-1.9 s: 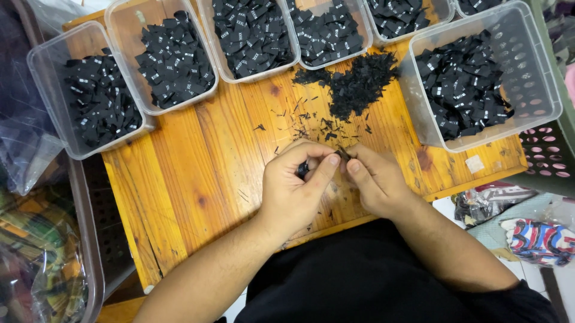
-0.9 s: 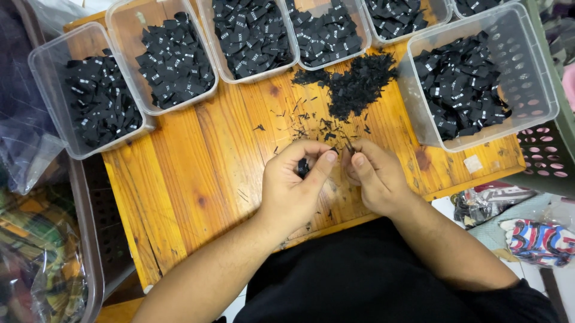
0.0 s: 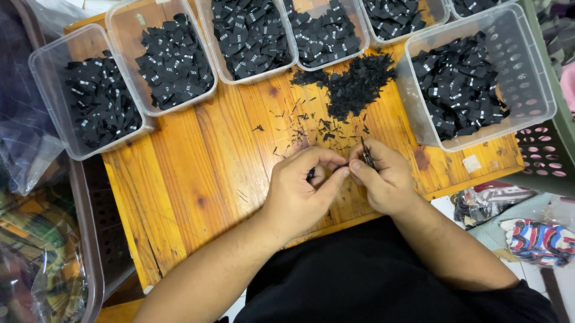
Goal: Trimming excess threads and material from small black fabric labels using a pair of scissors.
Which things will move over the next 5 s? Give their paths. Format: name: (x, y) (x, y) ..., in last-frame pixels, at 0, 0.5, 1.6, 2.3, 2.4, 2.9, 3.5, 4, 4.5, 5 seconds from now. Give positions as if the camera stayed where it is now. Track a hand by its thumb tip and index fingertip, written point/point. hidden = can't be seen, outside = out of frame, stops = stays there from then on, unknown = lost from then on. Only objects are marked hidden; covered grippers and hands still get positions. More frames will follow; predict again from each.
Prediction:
small black thread snips: (367, 156) (373, 152) (365, 160) (347, 147) (338, 136) (309, 86) (335, 132) (367, 128) (368, 137) (368, 137)
small black fabric label: (347, 165) (350, 162) (316, 126) (310, 128) (298, 118) hidden hidden hidden hidden hidden
small black fabric label: hidden hidden hidden hidden hidden (276, 136) (307, 133) (334, 129) (330, 136) (328, 140)
small black fabric label: hidden hidden hidden hidden hidden (267, 143) (292, 154) (297, 159) (293, 156) (289, 158)
left hand: (345, 167)/(343, 162) (340, 164)/(341, 164) (306, 132)/(307, 129) (302, 131)/(304, 128) (282, 120)/(286, 116) (257, 130)/(269, 110) (275, 135)/(289, 107) (280, 135)/(319, 125) (323, 144)/(323, 133) (321, 146)/(323, 136)
right hand: (352, 160)/(348, 164) (357, 156)/(353, 159) (347, 158)/(342, 149) (330, 145)/(318, 129) (322, 136)/(310, 119) (297, 83)/(279, 56) (303, 143)/(313, 128) (332, 130)/(336, 120) (337, 132)/(335, 125) (334, 138)/(333, 131)

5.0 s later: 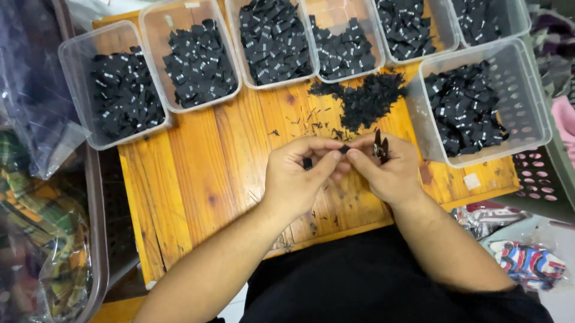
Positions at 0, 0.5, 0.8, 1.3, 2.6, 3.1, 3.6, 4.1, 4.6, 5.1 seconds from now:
small black thread snips: (381, 149) (363, 150) (356, 157) (352, 164) (349, 163) (350, 163) (350, 163) (354, 162) (356, 168) (375, 160)
small black fabric label: (344, 149) (340, 145) (339, 148) (338, 154) (340, 154) (344, 156) (343, 155) (343, 155) (350, 159) (347, 160)
small black fabric label: (307, 163) (307, 161) (308, 162) (312, 171) (310, 172) (313, 174) (311, 173) (310, 173) (318, 176) (318, 183)
left hand: (339, 153)/(341, 144) (336, 151)/(336, 143) (335, 149)/(335, 140) (336, 154)/(337, 148) (337, 155)/(337, 151) (341, 158)/(340, 155) (340, 158)/(339, 155) (340, 156)/(340, 154) (348, 160)/(348, 156) (338, 160)/(348, 153)
right hand: (348, 147)/(348, 141) (375, 151)/(345, 148) (361, 160)/(348, 158) (356, 169)/(356, 160) (356, 168)/(354, 164) (355, 168)/(354, 163) (355, 168)/(354, 165) (359, 165)/(355, 160) (359, 168)/(358, 161) (362, 162)/(362, 141)

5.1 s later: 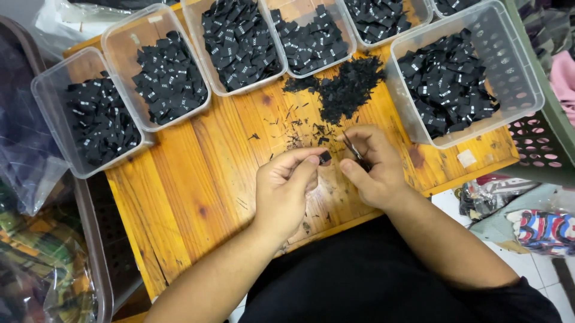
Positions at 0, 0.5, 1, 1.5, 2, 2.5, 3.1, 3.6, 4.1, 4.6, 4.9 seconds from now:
small black thread snips: (356, 153) (363, 168) (361, 165) (365, 158) (343, 155) (345, 161) stops
left hand: (315, 158)/(325, 149) (306, 160)/(329, 152) (308, 165)/(326, 151) (334, 165)/(333, 155) (318, 162)/(317, 150) stops
right hand: (342, 156)/(341, 134) (332, 168)/(331, 152) (330, 164)/(329, 148) (336, 159)/(337, 155) (353, 160)/(343, 151) (337, 164)/(335, 148) (338, 165)/(338, 155) stops

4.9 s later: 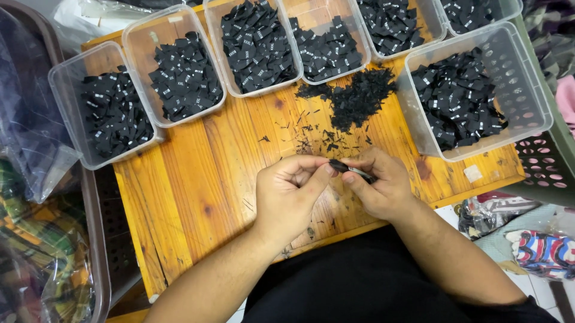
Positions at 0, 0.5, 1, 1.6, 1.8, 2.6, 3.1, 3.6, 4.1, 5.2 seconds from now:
small black thread snips: (353, 170) (354, 171) (353, 171) (353, 172) (356, 161) (364, 153) (361, 155) (351, 180) (364, 161) (372, 159)
small black fabric label: (332, 163) (332, 164) (331, 165) (334, 165) (336, 163) (327, 149) hidden hidden hidden hidden
small black fabric label: hidden hidden hidden hidden hidden hidden hidden hidden (333, 167) (340, 158)
left hand: (329, 167)/(329, 159) (328, 168)/(328, 161) (328, 166)/(330, 160) (331, 170)/(333, 167) (332, 166)/(335, 157) (323, 154)/(324, 144) (258, 88)/(245, 51) (308, 156)/(333, 114) (303, 151)/(334, 121) (332, 161)/(334, 153)
right hand: (346, 171)/(346, 163) (347, 171)/(346, 163) (347, 172)/(346, 162) (347, 172)/(345, 165) (355, 162)/(351, 151) (366, 159)/(359, 136) (360, 166)/(356, 143) (324, 189)/(324, 170) (339, 162)/(338, 158) (347, 159)/(348, 153)

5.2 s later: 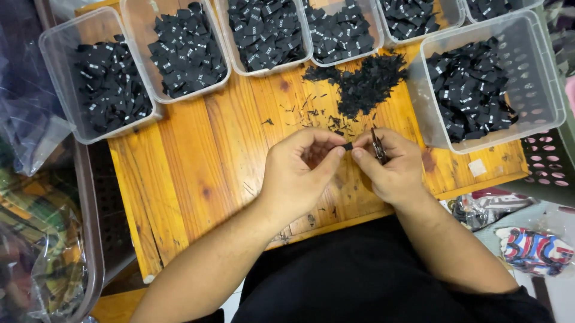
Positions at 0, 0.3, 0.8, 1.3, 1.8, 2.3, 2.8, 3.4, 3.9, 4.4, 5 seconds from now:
small black thread snips: (379, 149) (377, 150) (379, 149) (380, 150) (371, 150) (352, 149) (352, 150) (351, 151) (353, 148) (381, 147) (382, 149)
small black fabric label: (348, 146) (350, 150) (347, 150) (345, 149) (344, 141) (342, 139) (346, 144) (346, 144) (346, 143) (353, 154) (342, 157)
left hand: (341, 149)/(344, 140) (345, 154)/(349, 144) (339, 156)/(351, 138) (343, 156)/(351, 140) (338, 141)/(342, 133) (338, 141)/(339, 132) (343, 147)/(343, 140) (343, 148)/(344, 142) (345, 148)/(344, 140) (349, 161)/(349, 131) (340, 164)/(338, 134)
right hand: (353, 148)/(355, 142) (354, 150)/(356, 145) (356, 148)/(357, 147) (356, 148)/(358, 150) (358, 144)/(352, 141) (359, 151)/(349, 159) (357, 151)/(350, 161) (356, 150)/(349, 161) (361, 146)/(350, 159) (355, 147)/(353, 144) (354, 149)/(352, 144)

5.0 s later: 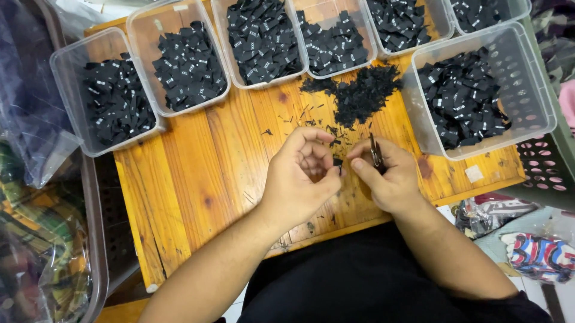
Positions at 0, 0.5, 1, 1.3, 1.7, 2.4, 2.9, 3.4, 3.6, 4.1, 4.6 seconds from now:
small black thread snips: (377, 156) (384, 155) (351, 154) (347, 157) (347, 159) (347, 161) (347, 158) (346, 161) (345, 161) (349, 157) (344, 161)
small black fabric label: (338, 165) (347, 155) (336, 149) (338, 153) stops
left hand: (336, 172)/(333, 142) (347, 164)/(349, 147) (333, 153)/(335, 147) (334, 155)/(336, 153) (338, 157)/(340, 159) (336, 156)/(339, 160) (334, 156)/(339, 157) (335, 156)/(339, 159) (335, 156)/(339, 160) stops
right hand: (351, 156)/(348, 152) (350, 153)/(349, 150) (359, 156)/(344, 171) (351, 157)/(345, 170) (351, 157)/(345, 171) (352, 160)/(349, 179) stops

